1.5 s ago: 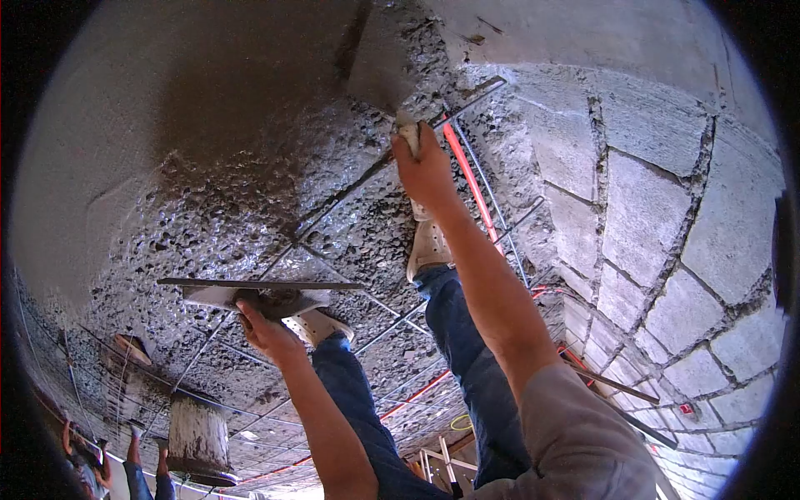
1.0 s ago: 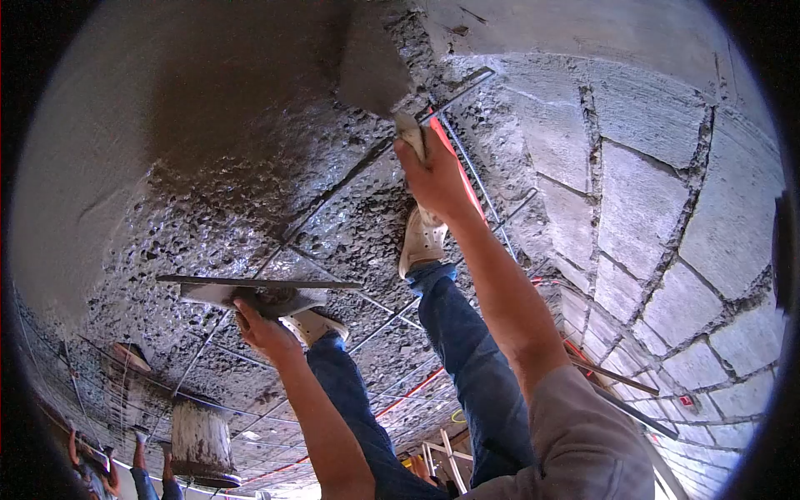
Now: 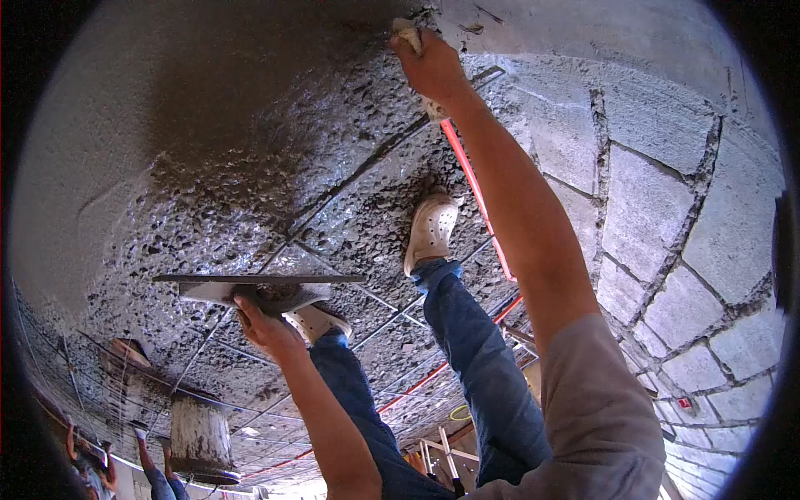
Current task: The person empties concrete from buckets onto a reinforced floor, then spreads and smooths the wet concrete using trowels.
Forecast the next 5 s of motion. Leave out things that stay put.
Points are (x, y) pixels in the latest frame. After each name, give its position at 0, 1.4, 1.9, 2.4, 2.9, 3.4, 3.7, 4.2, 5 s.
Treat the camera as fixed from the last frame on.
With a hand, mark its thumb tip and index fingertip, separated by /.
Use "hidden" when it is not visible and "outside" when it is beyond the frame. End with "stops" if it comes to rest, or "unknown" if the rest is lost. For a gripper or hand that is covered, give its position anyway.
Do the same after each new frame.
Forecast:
pointed trowel with pale handle: (385, 18) (328, 40) (426, 105) (440, 90) (437, 83) (430, 86) (432, 84) (428, 110) (524, 190)
left hand: (237, 301)/(240, 286) (232, 300)/(242, 286) (243, 295)/(241, 283) (243, 292)/(251, 278) (245, 296)/(251, 282) (247, 295)/(251, 282) (249, 296)/(253, 282) (247, 298)/(254, 281) (271, 299)/(245, 292)
right hand: (393, 44)/(414, 40) (356, 86)/(375, 78) (445, 176)/(454, 165) (461, 152)/(466, 153) (456, 140)/(463, 139) (451, 145)/(459, 145) (456, 140)/(459, 144) (450, 178)/(455, 172) (554, 239)/(560, 216)

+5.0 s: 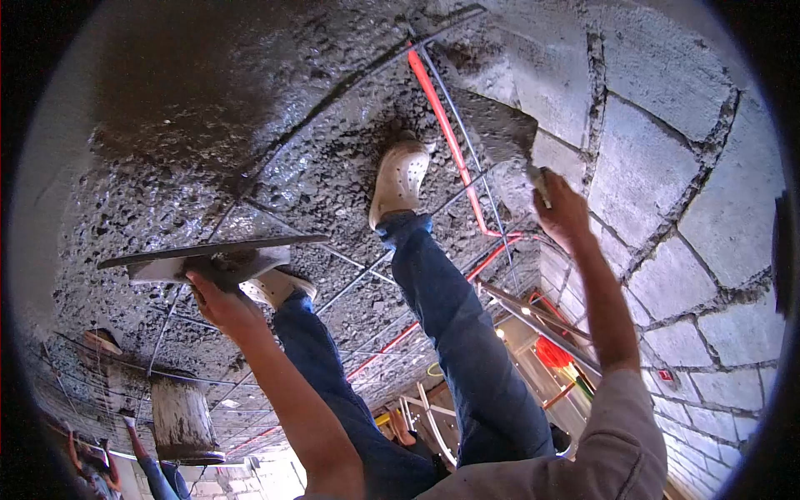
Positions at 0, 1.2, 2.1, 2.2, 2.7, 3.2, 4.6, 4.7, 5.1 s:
pointed trowel with pale handle: (505, 137) (545, 120) stops
rectangular finishing float: (212, 261) (185, 289) (69, 102) outside hidden (86, 345) hidden (119, 57) outside
left hand: (217, 269)/(191, 264) (188, 304)/(201, 287) (277, 428)/(282, 425) (274, 421)/(280, 418) (213, 399)/(213, 393) (248, 396)/(246, 390) (205, 383)/(202, 377) (198, 381)/(194, 376) (148, 454)/(137, 444)
right hand: (539, 192)/(546, 168) (246, 328)/(209, 321) (69, 94)/(101, 39) unknown

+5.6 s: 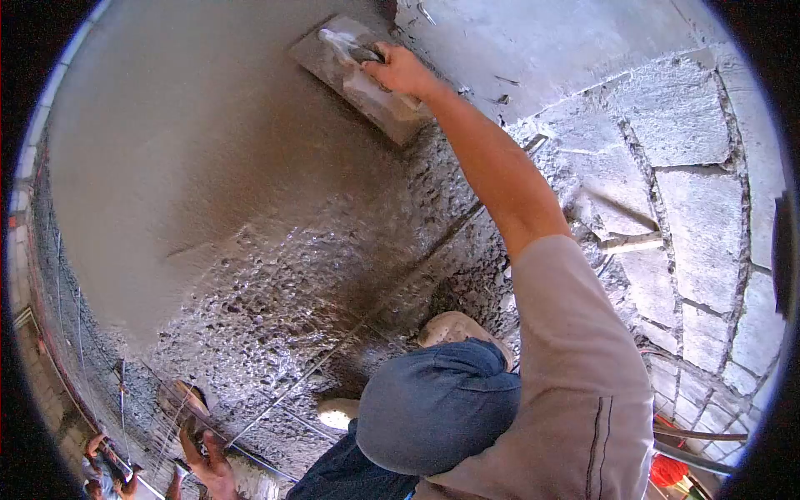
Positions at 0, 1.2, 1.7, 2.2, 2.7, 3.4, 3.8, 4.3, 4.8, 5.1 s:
rectangular finishing float: (362, 77) (286, 110) (190, 154) (147, 205) (162, 297) (279, 125) (265, 120) (163, 254) (163, 235) (217, 149)
left hand: (204, 436)/(188, 421) (229, 471)/(216, 465) (289, 475)/(285, 472) (310, 481)/(309, 479) (304, 473)/(301, 470) (265, 450)/(264, 445) (265, 449)/(263, 444) (296, 472)/(295, 468) (295, 470)/(294, 465) (283, 465)/(283, 460)
right hand: (365, 65)/(371, 56) (283, 96)/(286, 89) (178, 145)/(183, 141) (131, 209)/(136, 201) (151, 304)/(147, 295) (272, 119)/(279, 105) (256, 110)/(262, 100) (149, 256)/(151, 244) (148, 238)/(154, 223) (201, 140)/(211, 123)

